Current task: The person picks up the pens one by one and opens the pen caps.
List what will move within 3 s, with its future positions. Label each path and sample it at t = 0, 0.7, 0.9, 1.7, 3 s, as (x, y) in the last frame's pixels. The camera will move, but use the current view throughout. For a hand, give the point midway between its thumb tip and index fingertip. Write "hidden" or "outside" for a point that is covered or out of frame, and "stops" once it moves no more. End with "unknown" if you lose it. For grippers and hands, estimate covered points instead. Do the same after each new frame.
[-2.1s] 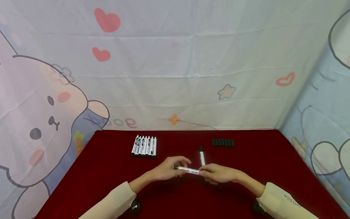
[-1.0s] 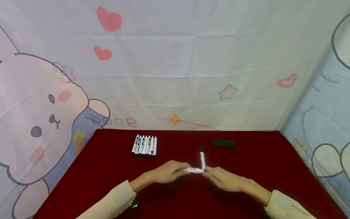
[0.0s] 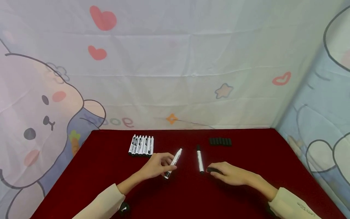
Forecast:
white marker pen: (173, 163) (168, 163) (166, 163) (148, 154) (130, 141)
left hand: (175, 162) (169, 158) (167, 157) (151, 149) (133, 137)

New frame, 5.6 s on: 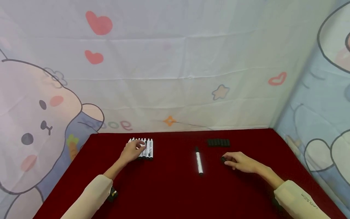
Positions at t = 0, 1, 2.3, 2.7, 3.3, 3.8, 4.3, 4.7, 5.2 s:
black pen cap: (224, 159) (233, 141) (233, 143) stops
white marker pen: (199, 163) (199, 163) (198, 163) (193, 166) (182, 169) (180, 171) (178, 172) (180, 175) (181, 177)
black pen cap: (197, 149) (197, 149) (197, 149) (197, 153) (198, 161) (195, 166) (193, 168) (196, 175) (197, 176)
left hand: (146, 144) (180, 159) (196, 156) (193, 158) (185, 163) (180, 167) (178, 168) (180, 169) (182, 171)
right hand: (219, 158) (227, 139) (227, 141) (224, 144) (219, 150) (208, 158) (201, 163) (193, 168) (191, 175)

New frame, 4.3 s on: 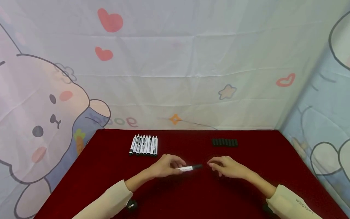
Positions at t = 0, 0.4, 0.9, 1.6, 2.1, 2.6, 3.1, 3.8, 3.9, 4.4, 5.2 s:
white marker pen: (182, 170) (184, 172) (185, 174) (186, 178) (189, 182) (170, 163) (185, 180) (179, 177) (179, 177) (173, 173) (162, 170)
black pen cap: (197, 167) (200, 173) (201, 174) hidden hidden hidden (213, 175) (211, 180) (211, 182) stops
left hand: (182, 166) (185, 167) (187, 169) (189, 175) (191, 177) (177, 162) (187, 175) (182, 172) (181, 171) (176, 167) (166, 163)
right hand: (206, 161) (198, 166) (195, 173) (196, 179) (198, 183) unknown

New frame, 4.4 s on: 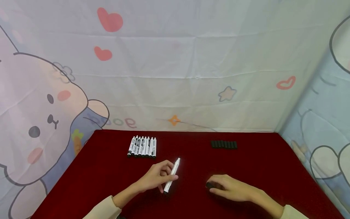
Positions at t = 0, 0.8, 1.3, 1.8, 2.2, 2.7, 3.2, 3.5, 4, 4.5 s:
white marker pen: (172, 176) (160, 172) (154, 169) (149, 167) (145, 165) (141, 163) (135, 158) (131, 154) (126, 147) (126, 145)
black pen cap: (211, 185) (212, 186) (213, 188) (213, 188) (214, 189) stops
left hand: (175, 169) (164, 165) (158, 162) (154, 160) (150, 158) (146, 157) (140, 151) (136, 148) (131, 142) (130, 141)
right hand: (205, 183) (206, 184) (208, 186) (208, 186) (209, 186) (208, 187) (209, 187) stops

